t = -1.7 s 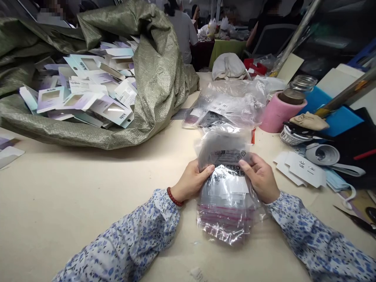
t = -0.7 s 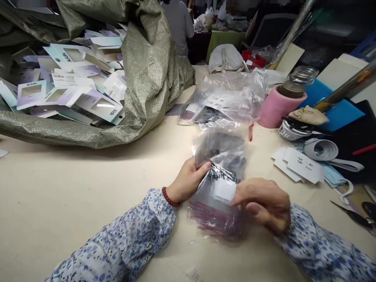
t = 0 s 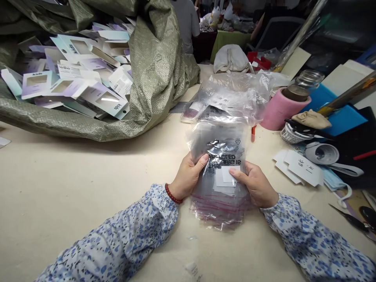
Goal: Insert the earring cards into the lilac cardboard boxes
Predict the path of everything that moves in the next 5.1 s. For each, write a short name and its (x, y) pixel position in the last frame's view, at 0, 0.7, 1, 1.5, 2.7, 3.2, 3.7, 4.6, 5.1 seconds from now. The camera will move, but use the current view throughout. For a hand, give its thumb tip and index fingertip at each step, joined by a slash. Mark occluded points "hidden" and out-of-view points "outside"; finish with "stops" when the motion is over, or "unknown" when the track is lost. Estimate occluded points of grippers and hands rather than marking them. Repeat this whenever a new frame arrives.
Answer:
stack of clear plastic bags with pink strips: (220, 174) (222, 170) (222, 173) (222, 172) (226, 179) (227, 173) (225, 174) (224, 172) (228, 171)
left hand: (211, 155)/(211, 146) (220, 164)/(219, 155) (224, 170)/(222, 158) (225, 170)/(223, 155) (213, 158)/(215, 152) (207, 154)/(207, 152) (212, 157)/(208, 148) (208, 154)/(203, 143) (210, 157)/(206, 147)
right hand: (228, 168)/(225, 166) (233, 164)/(231, 164) (230, 169)/(229, 164) (228, 168)/(228, 161) (236, 162)/(235, 157) (240, 159)/(241, 154) (241, 158)/(240, 149) (249, 152)/(251, 156) (246, 153)/(252, 146)

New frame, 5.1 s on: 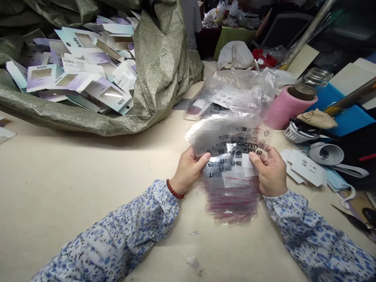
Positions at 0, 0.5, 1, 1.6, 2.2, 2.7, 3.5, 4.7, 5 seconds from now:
stack of clear plastic bags with pink strips: (230, 168) (230, 171) (227, 171) (225, 170) (229, 170) (230, 172) (225, 177) (227, 179) (228, 180)
left hand: (213, 154)/(209, 144) (216, 156)/(217, 156) (213, 153)/(211, 156) (211, 150)/(212, 153) (210, 150)/(210, 152) (211, 150)/(210, 147) (214, 152)/(214, 151) stops
right hand: (249, 151)/(256, 144) (249, 152)/(254, 152) (241, 156)/(246, 151) (235, 163)/(235, 156) (249, 150)/(255, 140) (251, 151)/(250, 149) (241, 157)/(236, 154) (239, 158)/(242, 145) (237, 160)/(243, 143)

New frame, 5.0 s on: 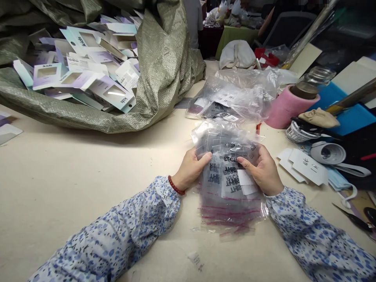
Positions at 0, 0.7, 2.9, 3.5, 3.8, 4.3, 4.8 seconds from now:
stack of clear plastic bags with pink strips: (229, 177) (232, 179) (233, 179) (232, 189) (232, 193) (233, 184) (233, 194)
left hand: (216, 152)/(216, 146) (215, 150)/(214, 146) (214, 150)/(214, 150) (220, 158)/(218, 146) (220, 159)/(218, 145) (216, 153)/(216, 145) (228, 169)/(225, 152)
right hand: (238, 158)/(245, 141) (249, 151)/(251, 145) (249, 150)/(259, 140) (228, 166)/(239, 153) (232, 164)/(236, 156) (250, 149)/(257, 142) (235, 156)/(243, 141)

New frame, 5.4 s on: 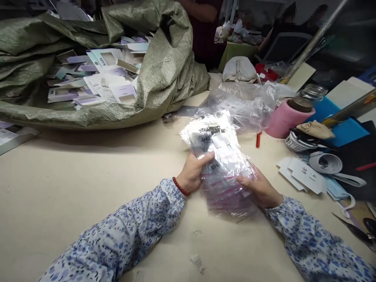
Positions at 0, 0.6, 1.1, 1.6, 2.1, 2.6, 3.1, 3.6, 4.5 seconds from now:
stack of clear plastic bags with pink strips: (222, 166) (226, 161) (210, 165) (233, 183) (229, 187) stops
left hand: (218, 153)/(210, 143) (207, 150)/(209, 133) (198, 152)/(201, 140) (229, 165)/(233, 135) (225, 167)/(229, 138) (226, 167)/(231, 138) (227, 167)/(231, 141) (228, 166)/(232, 144) (225, 163)/(223, 139)
right hand: (237, 175)/(231, 155) (244, 170)/(244, 155) (223, 166)/(223, 152) (247, 168)/(238, 159) (251, 161)/(241, 155) (251, 160)/(243, 160) (247, 154)/(244, 146) (247, 154)/(243, 149) (238, 161)/(239, 143)

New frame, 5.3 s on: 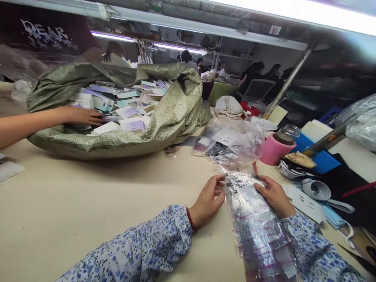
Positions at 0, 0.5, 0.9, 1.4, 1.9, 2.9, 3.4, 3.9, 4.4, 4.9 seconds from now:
stack of clear plastic bags with pink strips: (256, 224) (257, 226) (258, 227) (258, 227) (257, 223) (259, 233) (261, 230) (261, 224) (255, 215) (259, 216)
left hand: (226, 193)/(227, 178) (226, 195)/(227, 178) (226, 196)/(227, 178) (226, 197)/(229, 180) (226, 195)/(229, 181) (228, 192)/(227, 201) (234, 205)/(234, 212) outside/(273, 242) (257, 255)/(270, 256) (254, 244)/(255, 240)
right hand: (253, 182)/(253, 178) (253, 182)/(253, 178) (252, 182)/(253, 177) (252, 181)/(253, 177) (253, 182)/(253, 177) (250, 185)/(252, 175) (251, 186)/(256, 171) (252, 181)/(259, 171) (250, 185)/(254, 169) (262, 182)/(268, 169)

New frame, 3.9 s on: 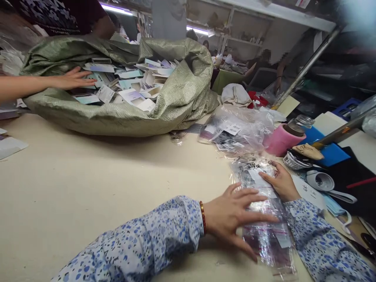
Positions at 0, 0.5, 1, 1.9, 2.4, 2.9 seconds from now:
stack of clear plastic bags with pink strips: (263, 210) (259, 201) (264, 202) (266, 208) (259, 194) (259, 194)
green woven sack of lilac boxes: (122, 86) (122, 86) (122, 86) (122, 86) (127, 87) (124, 96)
left hand: (258, 258)/(281, 224) (260, 236)/(273, 237) (260, 226)/(260, 223) (265, 229)/(249, 220) (143, 150)/(125, 120) (154, 171)/(158, 153)
right hand: (258, 170)/(264, 162) (256, 173)/(260, 159) (268, 171)/(274, 160) (257, 186)/(252, 182) unknown

